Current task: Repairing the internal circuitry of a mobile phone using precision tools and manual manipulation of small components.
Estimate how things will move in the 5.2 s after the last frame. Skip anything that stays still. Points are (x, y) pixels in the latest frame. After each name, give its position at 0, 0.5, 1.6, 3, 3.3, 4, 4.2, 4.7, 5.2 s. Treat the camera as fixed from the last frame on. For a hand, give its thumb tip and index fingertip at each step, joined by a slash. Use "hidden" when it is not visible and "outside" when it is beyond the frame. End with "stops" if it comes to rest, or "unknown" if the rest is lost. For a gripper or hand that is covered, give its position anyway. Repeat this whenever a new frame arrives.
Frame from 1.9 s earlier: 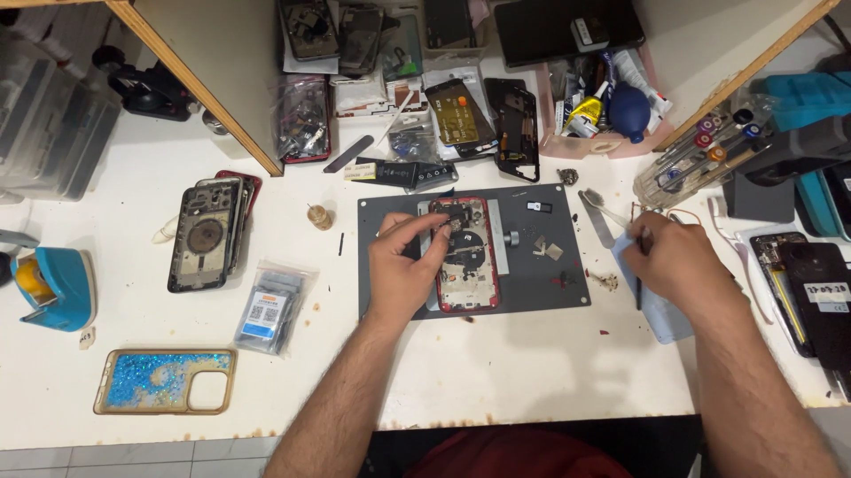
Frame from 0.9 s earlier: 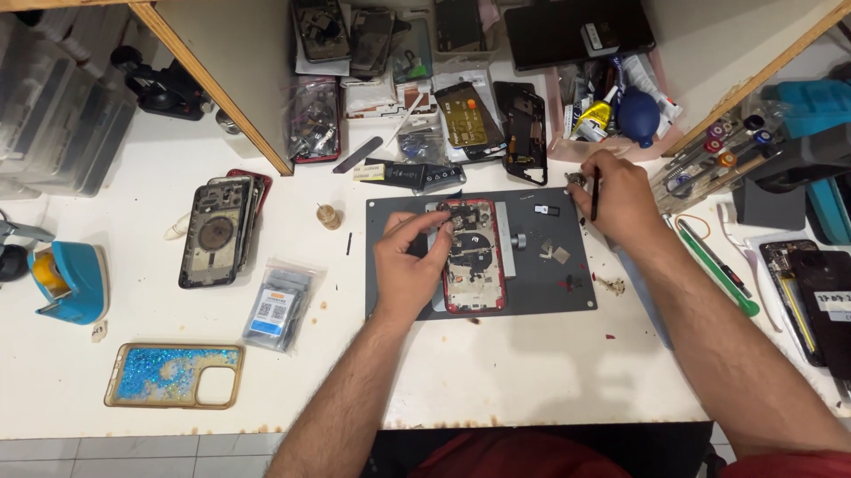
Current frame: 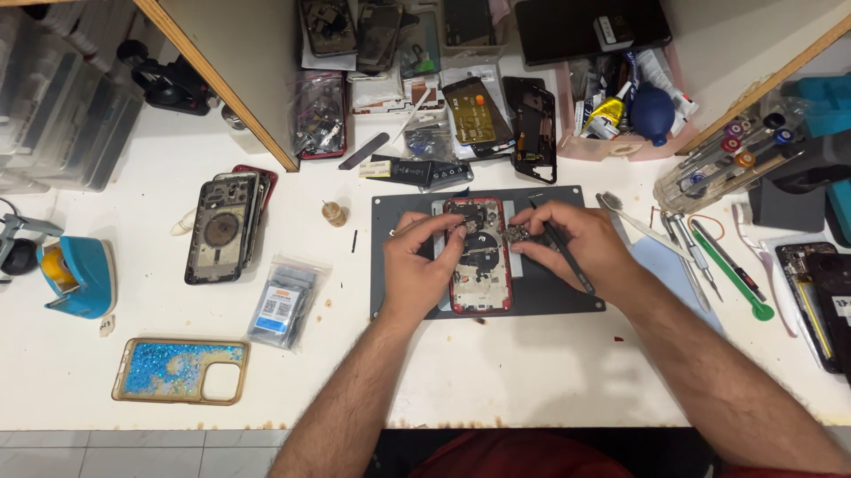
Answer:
thin black precision tool: (564, 250) (568, 245) (569, 275) (555, 272) (556, 272) (558, 273) (558, 273) (563, 268) (563, 265)
small silver phone component: (469, 227) (465, 225) (485, 235) (487, 238) (488, 236) (488, 237) (488, 237) stops
left hand: (461, 231)/(462, 219) (457, 228)/(457, 217) (477, 241)/(477, 226) (476, 239)/(477, 226) (477, 241)/(477, 226) (477, 241)/(478, 226) (477, 242)/(478, 226) (477, 240)/(477, 226) (472, 237)/(473, 224)
right hand: (520, 246)/(537, 235) (521, 251)/(536, 228) (518, 249)/(523, 235) (514, 261)/(512, 242) (513, 261)/(511, 242) (512, 261)/(512, 242) (513, 260)/(511, 242) (517, 253)/(516, 239) (521, 254)/(520, 235)

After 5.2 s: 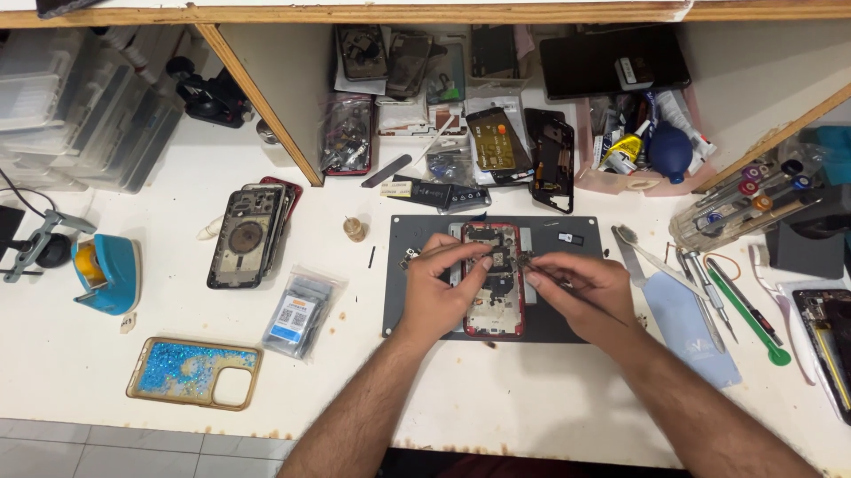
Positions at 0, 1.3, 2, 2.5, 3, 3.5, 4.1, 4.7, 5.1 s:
thin black precision tool: (576, 295) (567, 300) (565, 300) (569, 298) (601, 275) (602, 277) (573, 294) stops
right hand: (534, 281)/(534, 262) (519, 285)/(520, 266) (522, 286)/(521, 268) (522, 283)/(518, 268) (552, 265)/(553, 251) (551, 268)/(552, 251) (522, 285)/(520, 268) stops

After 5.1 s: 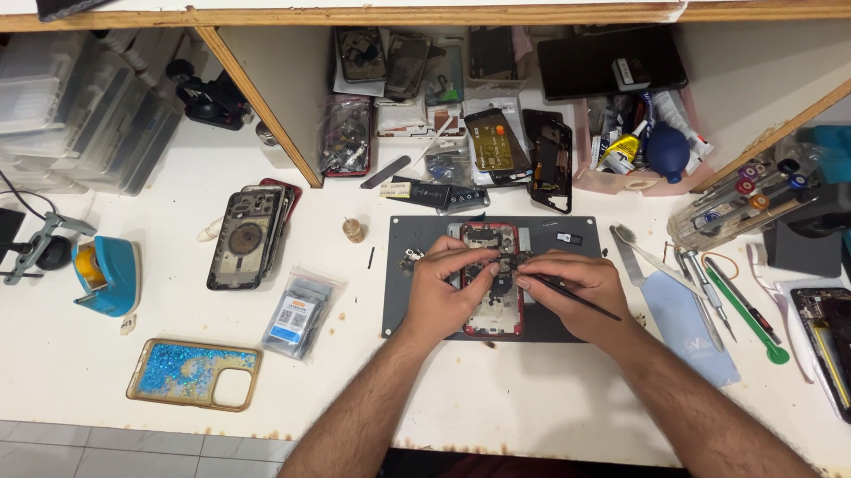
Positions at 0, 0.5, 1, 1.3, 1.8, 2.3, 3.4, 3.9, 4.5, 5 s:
thin black precision tool: (569, 295) (599, 283) (602, 285) (577, 296) (571, 295) (570, 296) (573, 294) (584, 290) (597, 281) (579, 291)
right hand: (520, 281)/(518, 268) (548, 271)/(545, 260) (549, 271)/(548, 258) (530, 284)/(527, 268) (527, 284)/(523, 268) (525, 283)/(518, 269) (527, 284)/(520, 269) (536, 275)/(530, 264) (548, 273)/(544, 257) (530, 282)/(524, 265)

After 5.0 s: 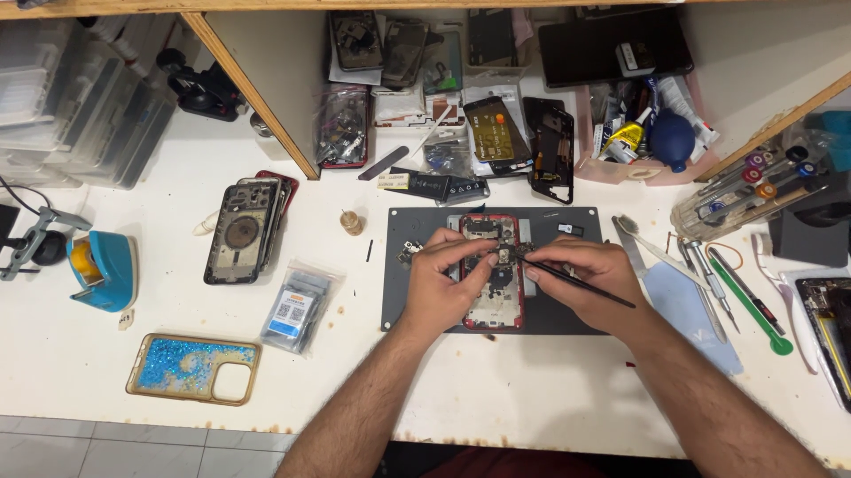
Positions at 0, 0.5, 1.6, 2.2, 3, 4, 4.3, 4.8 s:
thin black precision tool: (580, 283) (576, 285) (572, 290) (570, 290) (582, 285) (604, 274) (579, 284) (575, 283)
right hand: (530, 274)/(524, 257) (526, 276)/(520, 261) (522, 278)/(514, 267) (523, 279)/(513, 264) (535, 272)/(528, 258) (550, 261)/(548, 247) (530, 274)/(526, 258) (527, 273)/(524, 256)

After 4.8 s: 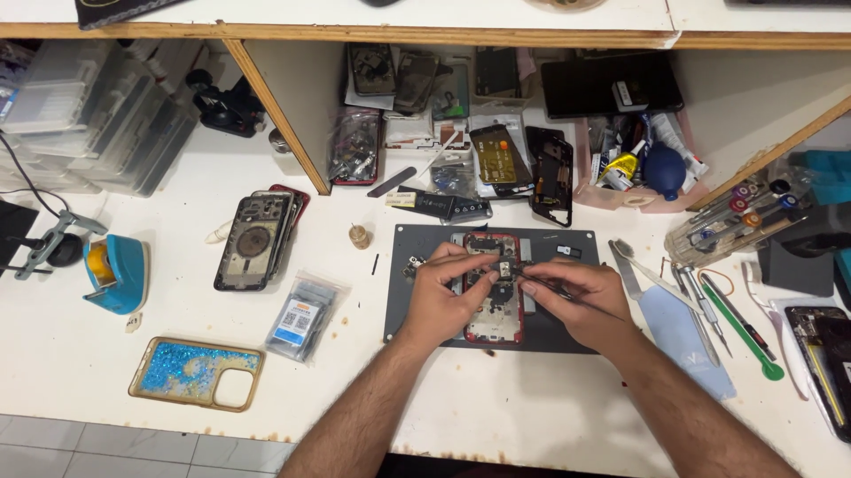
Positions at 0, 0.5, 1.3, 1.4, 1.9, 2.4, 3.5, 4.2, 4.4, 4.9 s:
thin black precision tool: (573, 299) (571, 297) (604, 284) (602, 287) (580, 297) (568, 298) (594, 290) (572, 297) stops
right hand: (528, 288)/(525, 271) (526, 286)/(523, 270) (553, 279)/(550, 266) (550, 281)/(545, 266) (534, 289)/(530, 271) (522, 289)/(518, 275) (548, 282)/(544, 268) (527, 289)/(524, 274) stops

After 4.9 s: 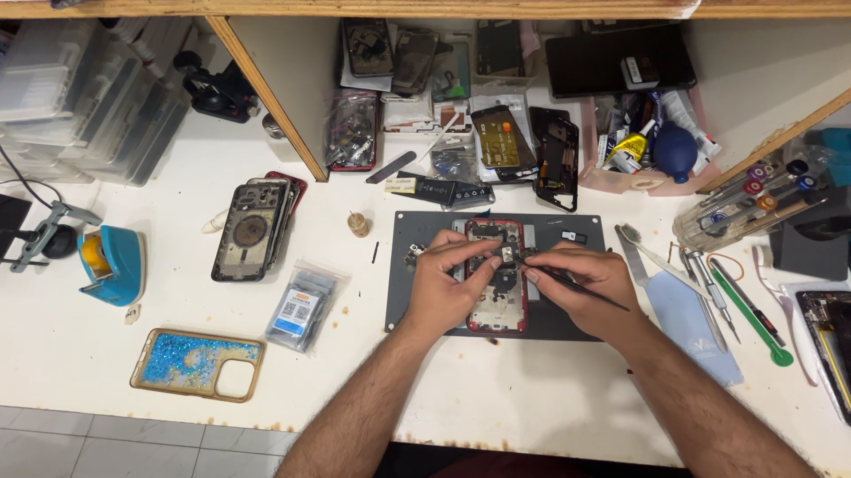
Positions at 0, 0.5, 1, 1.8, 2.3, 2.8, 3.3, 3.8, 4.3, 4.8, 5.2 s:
thin black precision tool: (576, 287) (578, 283) (577, 283) (582, 280) (604, 274) (581, 283) stops
right hand: (532, 275)/(526, 263) (533, 271)/(529, 259) (531, 273)/(526, 256) (537, 269)/(531, 257) (556, 271)/(552, 253) (532, 274)/(532, 257) stops

